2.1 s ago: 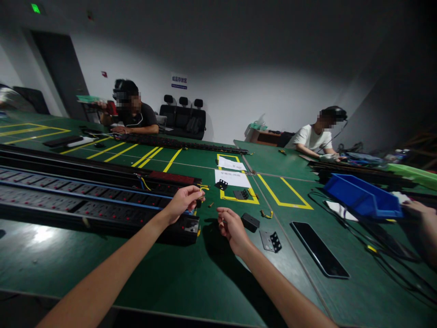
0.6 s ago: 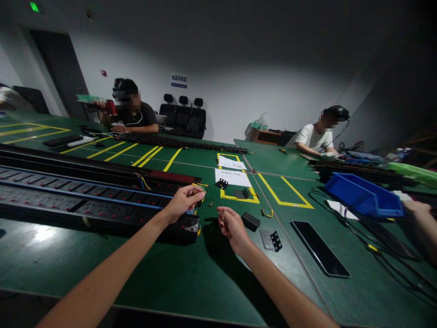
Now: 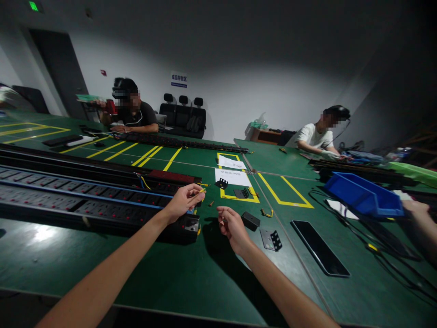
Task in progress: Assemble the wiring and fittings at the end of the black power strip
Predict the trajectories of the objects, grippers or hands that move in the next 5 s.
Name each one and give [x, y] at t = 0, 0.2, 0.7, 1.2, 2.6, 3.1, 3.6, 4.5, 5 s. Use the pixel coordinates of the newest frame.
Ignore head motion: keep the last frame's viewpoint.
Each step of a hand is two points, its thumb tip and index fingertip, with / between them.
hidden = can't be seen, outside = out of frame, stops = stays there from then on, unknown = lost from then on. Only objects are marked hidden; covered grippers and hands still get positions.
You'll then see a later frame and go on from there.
short yellow-green ground wire: [202, 190] [203, 190] [203, 194] [201, 192] [202, 187] [205, 202] [205, 197] [204, 190] [201, 189]
left hand: [208, 195]/[203, 195] [208, 194]/[204, 195] [206, 191]/[205, 195] [202, 187]/[200, 194] [206, 190]/[204, 196] [207, 200]/[207, 200] stops

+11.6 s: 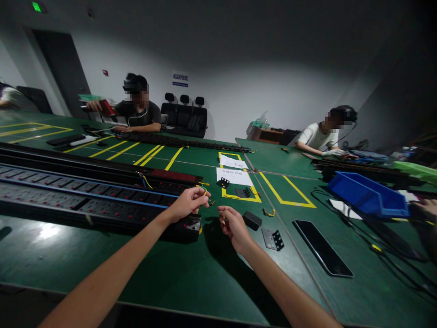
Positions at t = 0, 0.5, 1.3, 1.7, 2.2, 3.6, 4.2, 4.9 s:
short yellow-green ground wire: [205, 190] [208, 197] [191, 211] [193, 209] [195, 212] [199, 214] stops
left hand: [210, 198]/[210, 197] [206, 208]/[208, 208] [195, 220]/[194, 220] [196, 218]/[193, 220] [197, 218]/[195, 222] [199, 244]/[204, 245] stops
right hand: [220, 213]/[218, 209] [221, 212]/[219, 208] [221, 212]/[218, 208] [222, 213]/[218, 208] [221, 213]/[218, 208] [209, 221]/[200, 212] [205, 221]/[197, 218] [205, 218]/[201, 216]

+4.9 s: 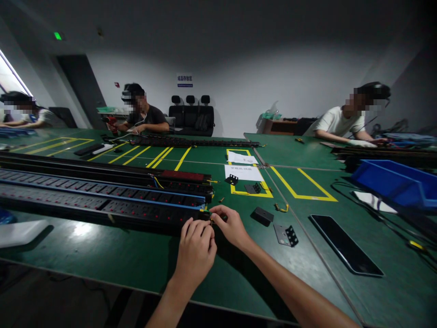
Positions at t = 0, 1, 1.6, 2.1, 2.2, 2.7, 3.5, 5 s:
left hand: [209, 238]/[214, 239] [210, 238]/[216, 236] [210, 238]/[216, 235] [196, 211]/[200, 207] [198, 213]/[202, 209] [198, 213]/[203, 212] [199, 213]/[204, 211] [201, 249]/[195, 264]
right hand: [213, 214]/[209, 213] [212, 217]/[212, 219] [213, 216]/[213, 216] [216, 212]/[214, 214] [217, 212]/[214, 214] [217, 213]/[214, 214] [218, 212]/[215, 213] [221, 207]/[219, 209]

